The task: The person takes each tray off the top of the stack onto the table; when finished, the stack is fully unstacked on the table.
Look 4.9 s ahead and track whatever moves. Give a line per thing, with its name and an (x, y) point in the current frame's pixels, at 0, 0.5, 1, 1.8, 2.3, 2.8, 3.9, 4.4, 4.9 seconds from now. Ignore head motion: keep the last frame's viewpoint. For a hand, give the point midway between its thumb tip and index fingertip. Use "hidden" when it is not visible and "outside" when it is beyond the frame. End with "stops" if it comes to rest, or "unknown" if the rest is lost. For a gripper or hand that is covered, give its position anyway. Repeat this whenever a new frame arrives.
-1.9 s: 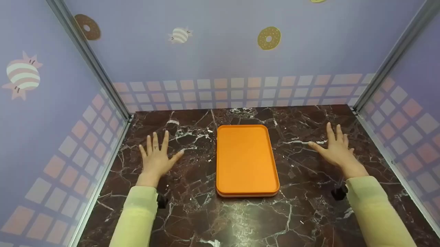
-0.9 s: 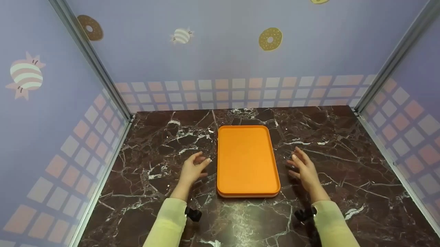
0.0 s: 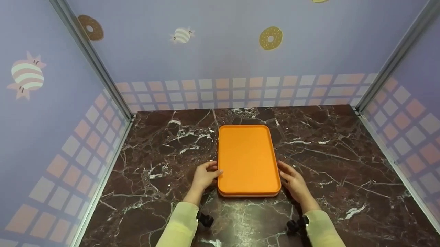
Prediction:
orange tray: (247, 158) (247, 158) (246, 158) (239, 157) (237, 157) (236, 158) (216, 155) (193, 152) (171, 152)
left hand: (217, 164) (218, 165) (216, 164) (210, 162) (208, 172) (208, 176) (184, 171) (161, 172) (138, 173)

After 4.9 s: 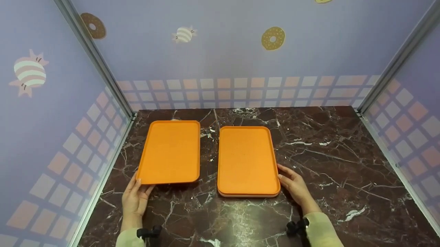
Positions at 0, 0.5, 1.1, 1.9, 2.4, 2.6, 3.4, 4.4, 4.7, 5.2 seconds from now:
orange tray: (171, 151) (150, 155) (140, 156) stops
left hand: (138, 172) (116, 175) (99, 178) (101, 184) (99, 184) (99, 185) (117, 172) (202, 171) (213, 174) (218, 177)

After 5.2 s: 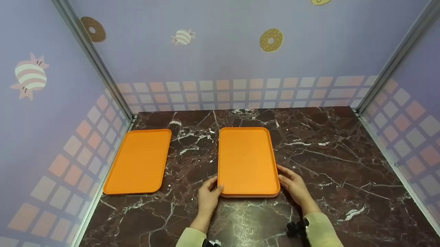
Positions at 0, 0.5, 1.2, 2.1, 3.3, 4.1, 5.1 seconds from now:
orange tray: (247, 160) (246, 160) (240, 162) (236, 164) (191, 154) (191, 159) (191, 160)
left hand: (218, 178) (217, 176) (206, 175) (202, 180) (160, 180) (155, 179) (156, 182)

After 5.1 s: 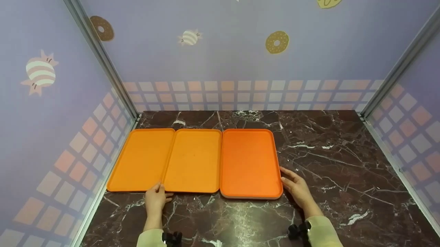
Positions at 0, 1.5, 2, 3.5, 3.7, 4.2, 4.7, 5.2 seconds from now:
left hand: (159, 180) (162, 181) (168, 174) (223, 178) (224, 180) unknown

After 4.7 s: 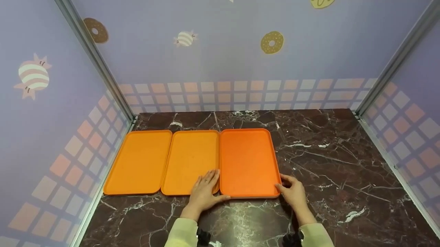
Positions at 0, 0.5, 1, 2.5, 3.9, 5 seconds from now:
red-orange tray: (247, 161) (248, 161) (252, 161) (269, 157) (307, 157) (304, 160)
right hand: (275, 176) (278, 175) (281, 175) (300, 171) (340, 174) (333, 175)

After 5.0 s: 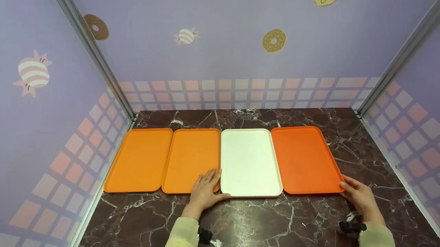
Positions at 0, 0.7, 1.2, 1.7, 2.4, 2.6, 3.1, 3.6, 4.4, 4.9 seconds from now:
right hand: (334, 175) (336, 177) (337, 169) (323, 165) (295, 167) (287, 170) (277, 175) stops

